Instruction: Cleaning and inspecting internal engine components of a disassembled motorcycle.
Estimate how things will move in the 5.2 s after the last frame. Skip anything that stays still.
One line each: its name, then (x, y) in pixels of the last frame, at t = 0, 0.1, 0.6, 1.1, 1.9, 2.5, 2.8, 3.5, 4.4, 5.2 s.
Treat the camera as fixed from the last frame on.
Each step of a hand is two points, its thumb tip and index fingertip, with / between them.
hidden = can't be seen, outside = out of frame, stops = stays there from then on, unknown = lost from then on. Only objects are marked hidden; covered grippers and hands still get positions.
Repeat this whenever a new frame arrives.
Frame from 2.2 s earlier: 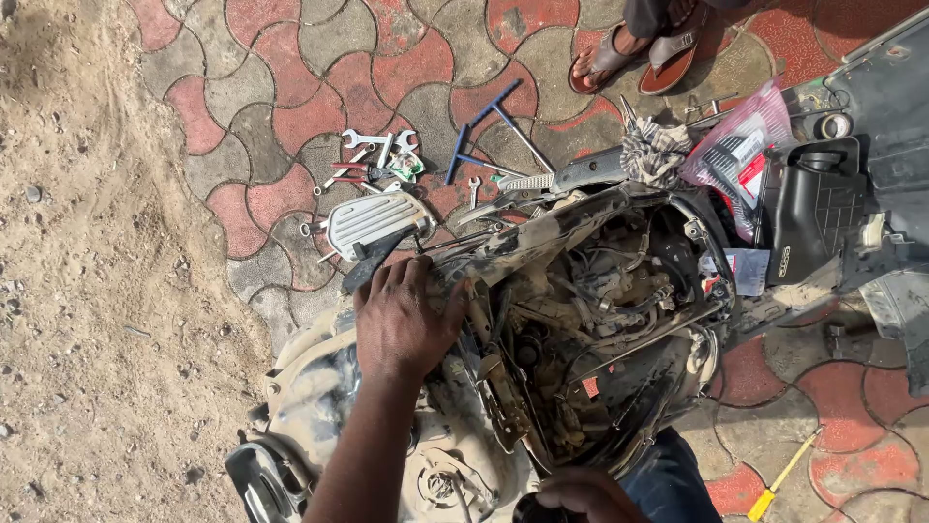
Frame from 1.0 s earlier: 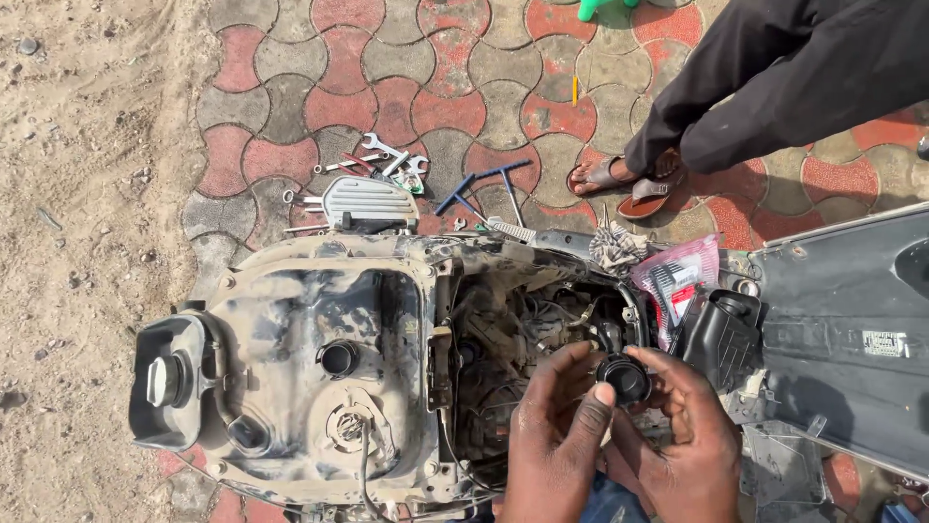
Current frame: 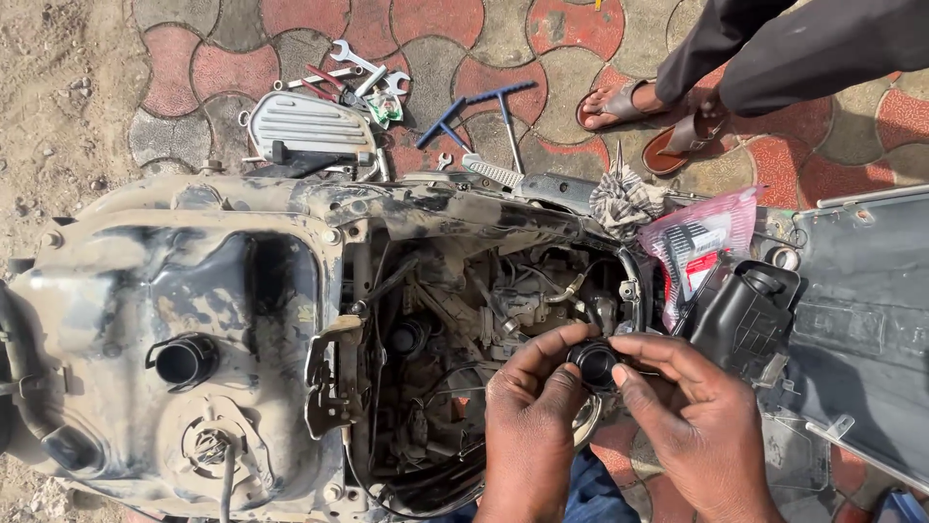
left hand: (580, 364)/(589, 331) (577, 358)/(587, 326) (571, 351)/(589, 322) (568, 365)/(587, 331) (586, 374)/(592, 329) (604, 381)/(599, 324) (595, 382)/(597, 329) (608, 381)/(603, 325) (590, 373)/(598, 332) (582, 372)/(591, 332)
right hand: (619, 382)/(618, 345) (620, 386)/(620, 344) (607, 388)/(612, 337) (597, 396)/(603, 340) (606, 390)/(606, 338) (611, 382)/(610, 336) (619, 378)/(616, 338) (614, 373)/(618, 338) (620, 379)/(615, 346) (609, 385)/(613, 345)

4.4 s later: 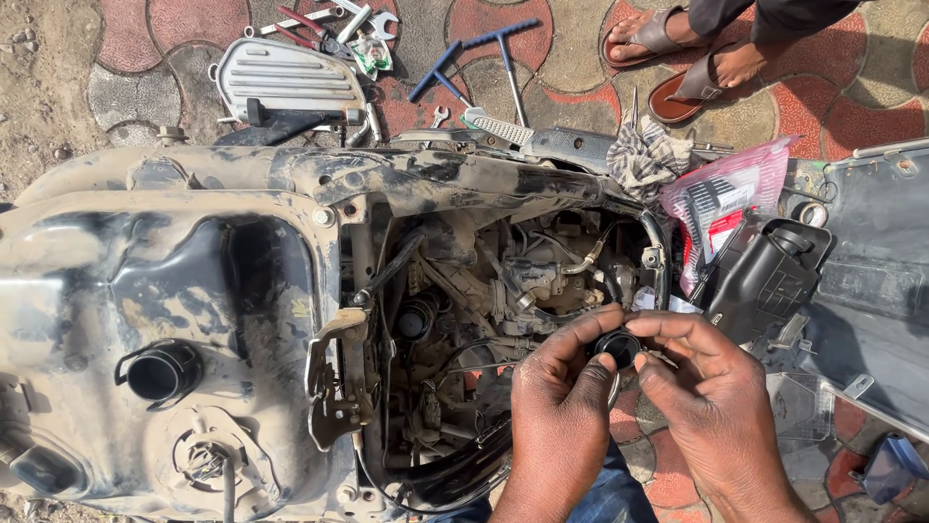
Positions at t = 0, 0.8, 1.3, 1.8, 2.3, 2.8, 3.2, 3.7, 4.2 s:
black round rubber cap with wire clip: (618, 349) (617, 352) (607, 346) (598, 394) outside hidden hidden hidden hidden
left hand: (611, 365)/(617, 318) (602, 364)/(610, 318) (594, 355)/(598, 313) (613, 395)/(600, 363) outside unknown
right hand: (641, 366)/(633, 329) (629, 372)/(630, 328) (629, 374)/(629, 327) (642, 417)/(632, 370) outside unknown

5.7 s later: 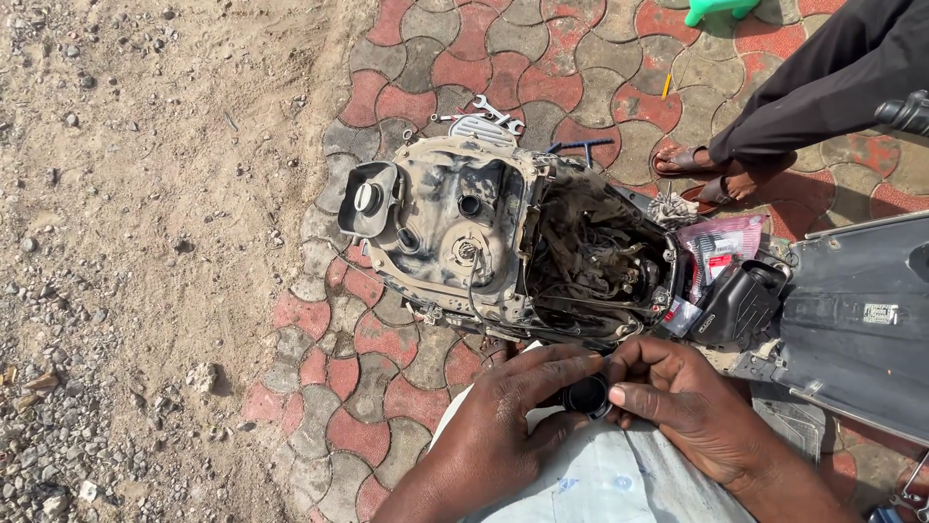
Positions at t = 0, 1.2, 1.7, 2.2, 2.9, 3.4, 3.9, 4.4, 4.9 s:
black round rubber cap with wire clip: (586, 395) (575, 384) (576, 388) (601, 396) (610, 395) (611, 394) (620, 380) (616, 389) (614, 398)
left hand: (575, 428)/(599, 359) (561, 410)/(583, 348) (556, 412)/(577, 358) (573, 414)/(590, 377) (599, 428)/(604, 374) (603, 426)/(603, 369) (621, 423)/(611, 372) (607, 415)/(624, 366) (617, 432)/(630, 393)
right hand: (620, 390)/(610, 380) (605, 383)/(603, 378) (604, 391)/(592, 364) (629, 404)/(617, 375) (641, 397)/(628, 378) (640, 403)/(623, 370) (637, 402)/(619, 359) (626, 417)/(612, 357) (626, 421)/(607, 368)

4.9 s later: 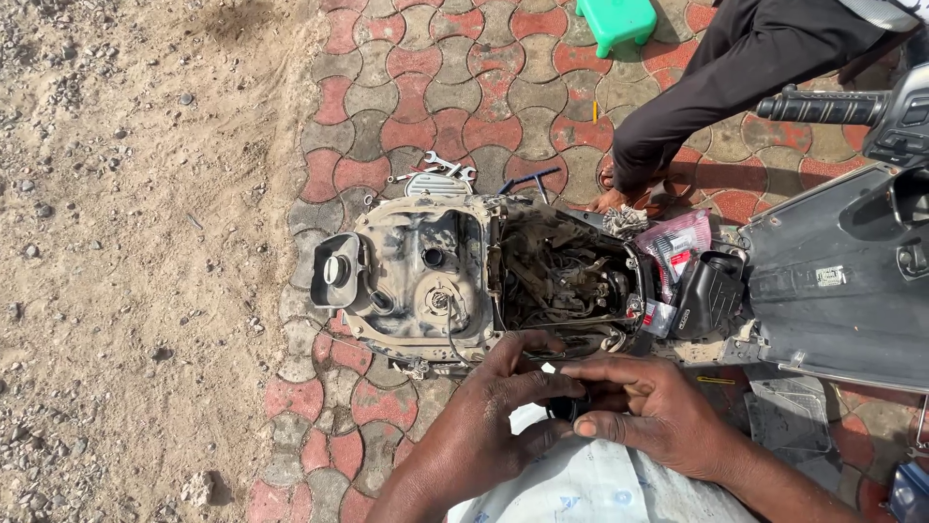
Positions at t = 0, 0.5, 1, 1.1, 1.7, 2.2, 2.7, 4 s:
black round rubber cap with wire clip: (568, 402) (570, 391) (564, 399) (563, 399) (561, 407) (573, 400) (601, 388) (545, 241)
left hand: (569, 434)/(574, 394) (562, 427)/(571, 367) (557, 439)/(572, 390) (556, 438)/(570, 390) (565, 444)/(571, 406) (555, 433)/(546, 385) (559, 414)/(549, 366) (496, 260)/(500, 249)
right hand: (585, 422)/(565, 374) (591, 408)/(570, 367) (586, 417)/(570, 375) (581, 422)/(567, 375) (583, 425)/(565, 377) (591, 425)/(581, 365) (608, 411)/(601, 365) (548, 244)/(542, 235)

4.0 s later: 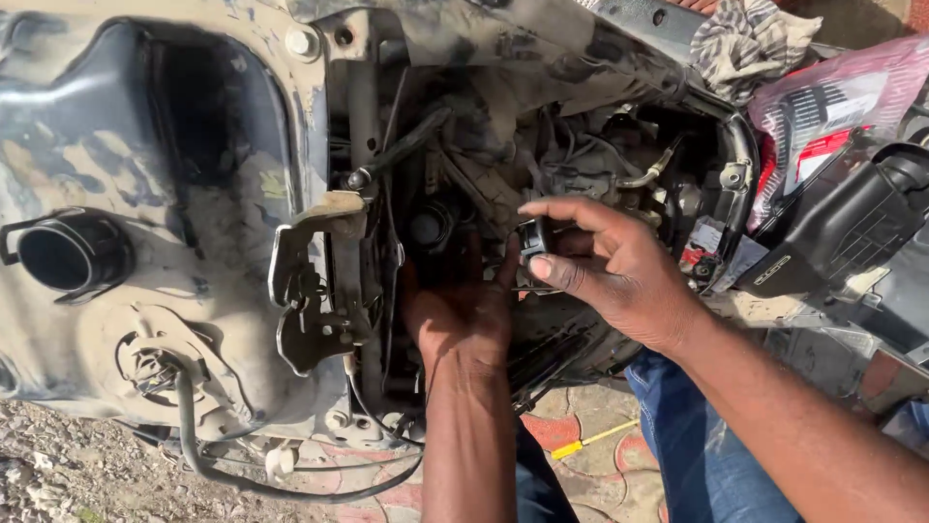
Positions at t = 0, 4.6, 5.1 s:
black round rubber cap with wire clip: (534, 243) (448, 194) (439, 200)
right hand: (539, 265)/(528, 213) (459, 232)/(456, 145) (446, 232)/(437, 167)

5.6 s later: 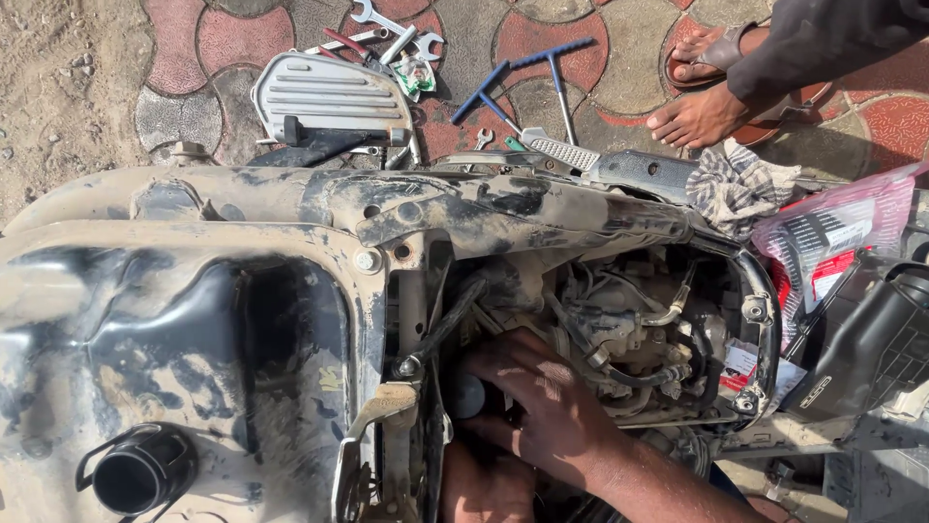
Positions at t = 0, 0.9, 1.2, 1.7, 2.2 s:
black round rubber cap with wire clip: (466, 394) (477, 415) (470, 410) stops
right hand: (475, 425)/(473, 365) (492, 448)/(495, 377) (492, 440)/(500, 378) (493, 432)/(502, 380) (509, 410)/(494, 370)

